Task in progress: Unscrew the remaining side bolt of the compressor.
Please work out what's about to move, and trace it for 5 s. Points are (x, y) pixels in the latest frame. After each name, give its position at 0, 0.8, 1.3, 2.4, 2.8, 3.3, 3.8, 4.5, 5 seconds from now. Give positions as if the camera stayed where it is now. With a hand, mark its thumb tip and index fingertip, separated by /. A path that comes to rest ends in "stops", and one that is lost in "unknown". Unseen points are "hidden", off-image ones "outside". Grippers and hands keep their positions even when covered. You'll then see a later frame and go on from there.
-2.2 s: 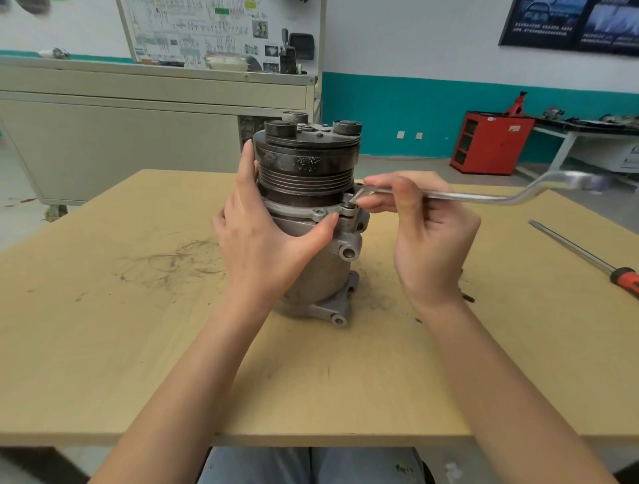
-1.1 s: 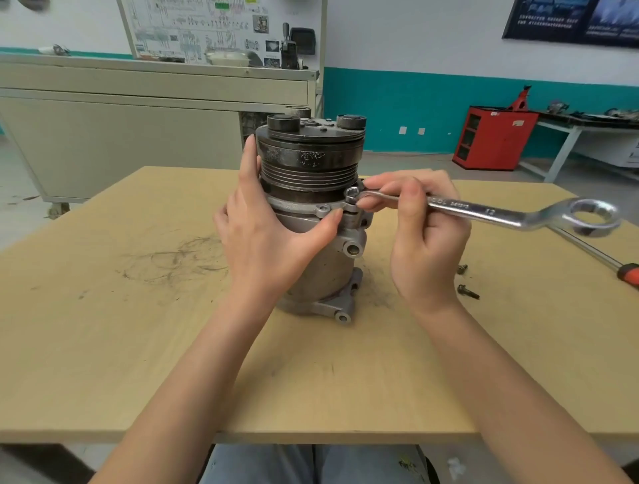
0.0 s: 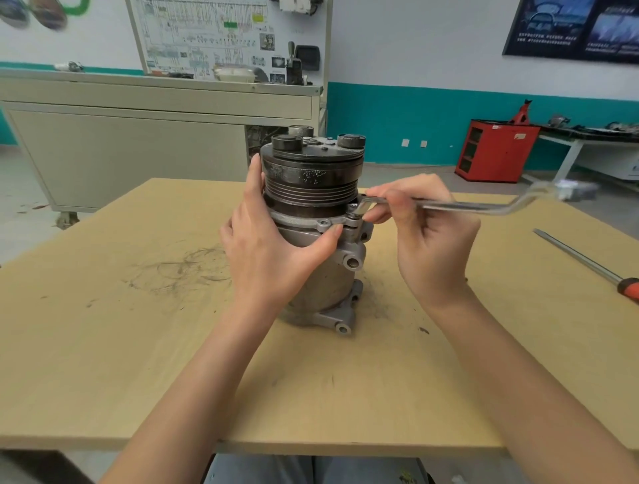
silver offset ring wrench: (454, 207) (460, 211) (443, 165) (460, 182) (434, 234) (424, 244) (402, 190) (459, 207) (487, 159)
right hand: (398, 180)/(378, 181) (414, 182)/(392, 196) (412, 150)/(387, 173) (410, 164)/(386, 178) (388, 197)/(370, 199) (381, 197)/(361, 205) (396, 172)/(384, 184) (415, 176)/(390, 196) (440, 138)/(412, 158)

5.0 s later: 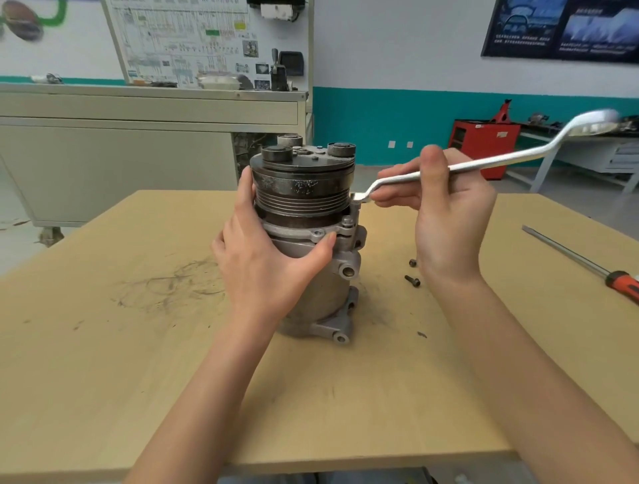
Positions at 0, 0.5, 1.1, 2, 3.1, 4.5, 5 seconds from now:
silver offset ring wrench: (474, 165) (452, 215) (452, 177) (466, 187) (451, 209) (404, 187) (448, 224)
right hand: (427, 145)/(401, 166) (398, 185)/(384, 203) (421, 154)/(380, 182) (431, 160)/(387, 186) (401, 161)/(373, 189) (388, 162)/(379, 190) (407, 191)/(376, 205)

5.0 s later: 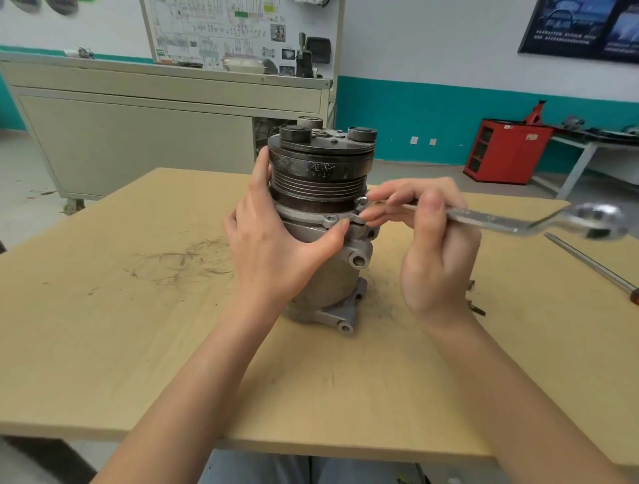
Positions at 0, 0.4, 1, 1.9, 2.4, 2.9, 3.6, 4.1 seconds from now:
silver offset ring wrench: (469, 218) (420, 173) (456, 221) (470, 195) (425, 170) (395, 193) (443, 242) (449, 236)
short dark flange bolt: (360, 207) (360, 209) (358, 206) (359, 209) (362, 208) (361, 208) (431, 271) (428, 260)
right hand: (428, 180)/(394, 192) (416, 157)/(402, 175) (417, 182)/(385, 187) (437, 163)/(405, 184) (429, 148)/(407, 165) (353, 207)/(365, 204) (428, 258)/(443, 264) (437, 233)/(448, 249)

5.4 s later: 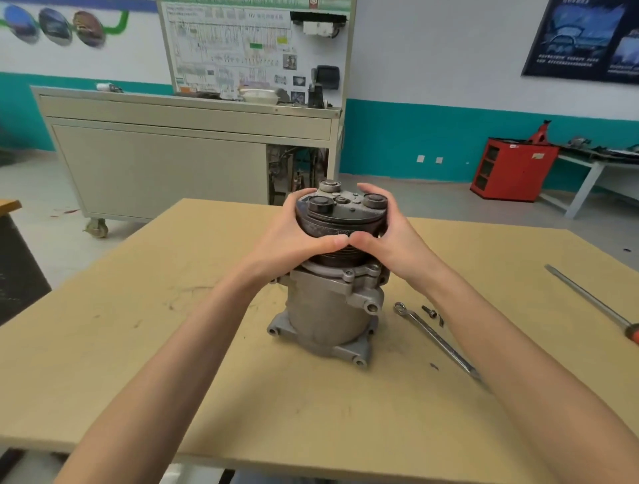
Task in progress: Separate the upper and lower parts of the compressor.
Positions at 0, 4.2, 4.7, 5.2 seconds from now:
right hand: (333, 237)/(354, 185) (346, 296)/(353, 251) (350, 296)/(353, 257) (365, 279)/(388, 213)

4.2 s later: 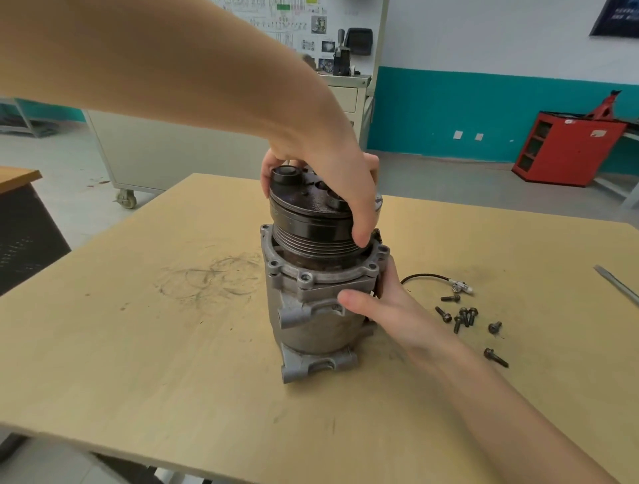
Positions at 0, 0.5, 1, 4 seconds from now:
compressor upper part with dark pulley: hidden hidden (320, 209) outside
gray aluminum compressor housing: (318, 319) (317, 316) (315, 302) (315, 302)
right hand: (337, 297)/(354, 242) (340, 299)/(353, 249) (353, 285)/(399, 199) (144, 248)/(167, 225)

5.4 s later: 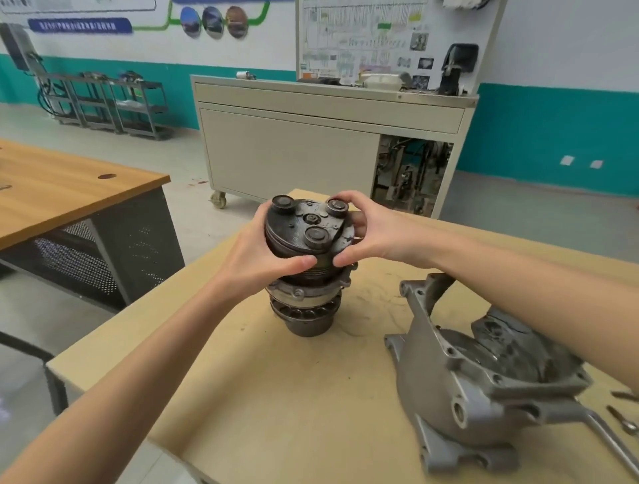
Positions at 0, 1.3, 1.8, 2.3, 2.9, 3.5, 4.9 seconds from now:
compressor upper part with dark pulley: (310, 250) (310, 264) stops
gray aluminum compressor housing: (484, 379) (484, 379) (484, 379) (491, 386) (531, 409) (513, 403) (484, 367)
left hand: (319, 259)/(296, 206) (317, 272)/(299, 221) (294, 231)/(299, 209) (456, 343)/(448, 339) (464, 369)/(476, 279) (492, 319)/(454, 351) (525, 475)/(432, 312)
right hand: (333, 265)/(327, 204) (327, 272)/(324, 209) (511, 243)/(533, 267) (564, 359)/(550, 372) outside/(593, 395) (613, 355)/(512, 372) (542, 423)/(525, 354)

